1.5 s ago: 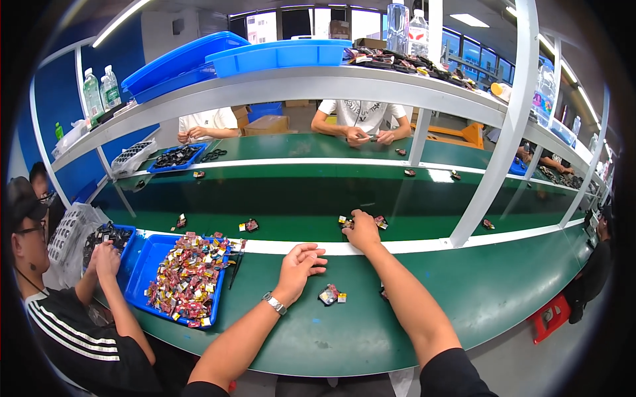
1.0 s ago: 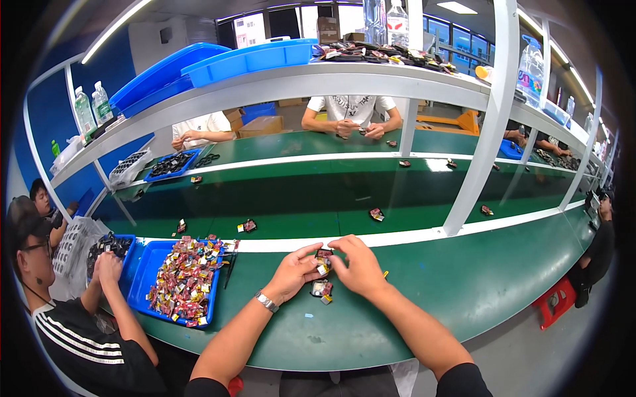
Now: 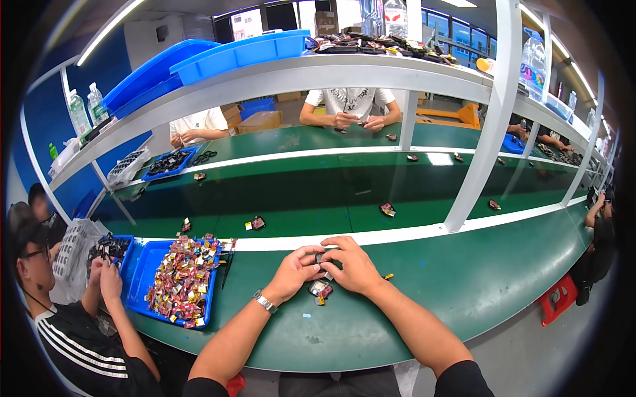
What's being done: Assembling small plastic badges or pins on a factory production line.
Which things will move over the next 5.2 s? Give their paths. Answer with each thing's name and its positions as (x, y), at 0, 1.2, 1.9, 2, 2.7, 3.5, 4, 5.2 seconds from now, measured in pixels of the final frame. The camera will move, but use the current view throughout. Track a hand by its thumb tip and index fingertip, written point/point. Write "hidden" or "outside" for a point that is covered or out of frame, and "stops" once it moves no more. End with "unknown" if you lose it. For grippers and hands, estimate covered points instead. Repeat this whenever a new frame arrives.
black plastic shell with red circuit board and battery: (322, 259) (319, 261) (316, 260) (317, 260) (316, 261) (316, 260) (318, 262) (367, 198)
left hand: (319, 267)/(323, 250) (313, 263)/(317, 253) (312, 260)/(315, 250) (311, 260)/(315, 250) (312, 258)/(315, 252) (314, 263)/(316, 253) (312, 262)/(317, 252) (305, 254)/(308, 245)
right hand: (326, 265)/(327, 261) (318, 268)/(315, 262) (323, 262)/(323, 257) (322, 262)/(323, 258) (319, 262)/(320, 255) (322, 260)/(323, 252) (321, 260)/(323, 252) (362, 202)/(368, 197)

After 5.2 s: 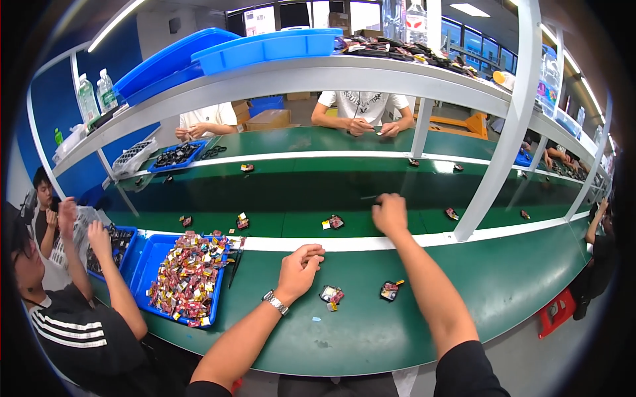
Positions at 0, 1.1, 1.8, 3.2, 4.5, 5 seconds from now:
black plastic shell with red circuit board and battery: (379, 202) (460, 213) stops
black plastic shell with red circuit board and battery: (335, 222) (339, 271) (345, 271) (351, 268) stops
left hand: (316, 257)/(320, 248) (327, 269)/(333, 255) (328, 273)/(335, 260) (325, 266)/(329, 258) stops
right hand: (373, 207)/(380, 202) (342, 276)/(339, 270) (337, 278)/(335, 272) (332, 275)/(328, 267) (333, 270)/(335, 262) (333, 271)/(335, 264)

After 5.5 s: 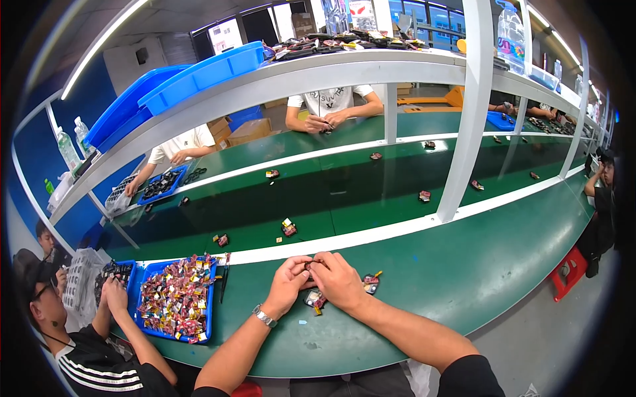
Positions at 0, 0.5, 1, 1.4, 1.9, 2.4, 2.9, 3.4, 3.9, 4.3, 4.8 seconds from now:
black plastic shell with red circuit board and battery: (311, 266) (326, 223) (331, 219) stops
black plastic shell with red circuit board and battery: (370, 283) (370, 283) (365, 285) (349, 280) (312, 274) (315, 274) stops
left hand: (308, 272)/(311, 260) (299, 264)/(296, 246) (312, 276)/(317, 268) (317, 276)/(323, 267) (309, 269)/(317, 258) (312, 270)/(320, 261) stops
right hand: (315, 274)/(315, 268) (336, 216)/(340, 213) (375, 280)/(378, 260) (353, 291)/(353, 269) (329, 282)/(319, 267) (336, 277)/(330, 274) (335, 277)/(328, 273) (330, 283)/(327, 277) (325, 279)/(323, 275) stops

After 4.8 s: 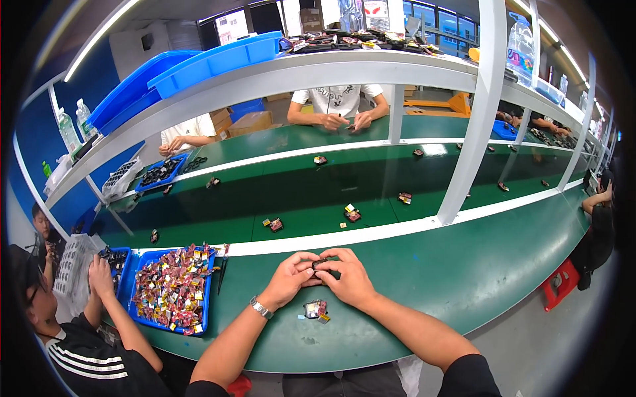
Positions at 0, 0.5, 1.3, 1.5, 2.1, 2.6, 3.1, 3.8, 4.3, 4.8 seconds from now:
black plastic shell with red circuit board and battery: (321, 268) (325, 267) (322, 266) (321, 267) (320, 267) (322, 272) (325, 251) (404, 200) stops
black plastic shell with red circuit board and battery: (352, 213) (352, 213) (352, 213) (352, 213) (352, 213) (352, 213) (352, 213) (390, 208) (305, 300) (330, 283)
left hand: (313, 270)/(316, 259) (313, 270)/(316, 260) (312, 268)/(317, 258) (313, 268)/(316, 257) (314, 268)/(318, 258) (315, 267)/(317, 261) (311, 265)/(309, 250) (310, 263)/(313, 256) (308, 262)/(319, 254) (300, 260)/(301, 249)
right hand: (321, 274)/(319, 268) (320, 274)/(318, 268) (323, 271)/(319, 264) (325, 268)/(322, 262) (322, 270)/(322, 264) (322, 266)/(324, 257) (328, 243)/(331, 237) (384, 219)/(393, 200) (325, 280)/(312, 255) (309, 264)/(310, 255)

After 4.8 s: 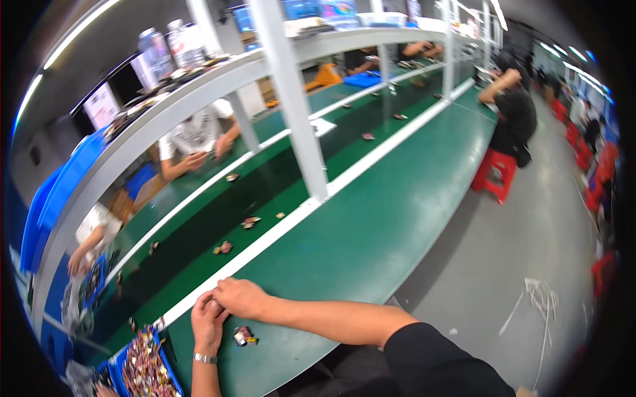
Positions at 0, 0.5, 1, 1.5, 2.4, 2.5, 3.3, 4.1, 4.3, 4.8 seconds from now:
black plastic shell with red circuit board and battery: (172, 322) (185, 307) (196, 294) (179, 308) (190, 306) (191, 306) (203, 303) stops
left hand: (215, 302)/(212, 292) (206, 301)/(203, 291) (225, 298)/(223, 288) (229, 299)/(229, 289) (225, 304)/(226, 293) stops
right hand: (223, 302)/(220, 294) (215, 302)/(215, 298) (236, 297)/(231, 293) (239, 296)/(234, 293) (237, 306)/(232, 302) (237, 305)/(232, 302) (234, 306)/(230, 301) (231, 307)/(225, 304) (231, 302)/(225, 299) (230, 303)/(225, 298)

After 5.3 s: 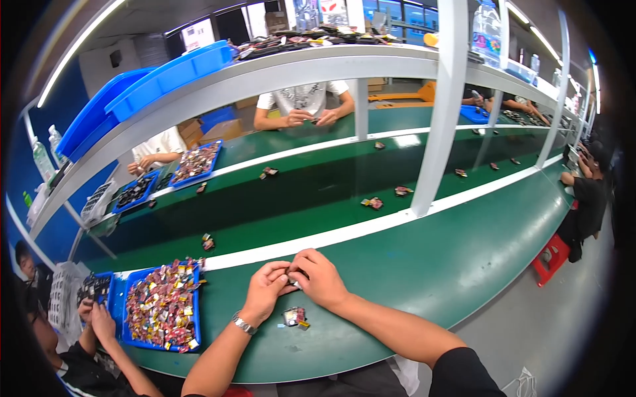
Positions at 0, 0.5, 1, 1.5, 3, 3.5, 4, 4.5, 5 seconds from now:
black plastic shell with red circuit board and battery: (294, 277) (314, 221) (325, 215) (325, 215) (296, 244) (295, 245) (327, 219) (350, 200) (347, 204)
black plastic shell with red circuit board and battery: (374, 202) (374, 202) (374, 202) (353, 227) (287, 274) (287, 274) (287, 274) (287, 274) (286, 280)
left hand: (286, 276)/(289, 265) (285, 273)/(289, 261) (290, 282)/(296, 275) (285, 273)/(289, 265) (277, 252)/(281, 247) (281, 249)/(285, 249) (283, 243)/(286, 245) (269, 263)/(270, 256) (289, 277)/(286, 271)
right hand: (293, 273)/(296, 269) (317, 218)/(320, 215) (399, 214)/(401, 209) (351, 235)/(354, 214) (294, 255)/(291, 231) (293, 257)/(287, 235) (298, 253)/(290, 241) (344, 207)/(349, 190) (298, 279)/(290, 268)

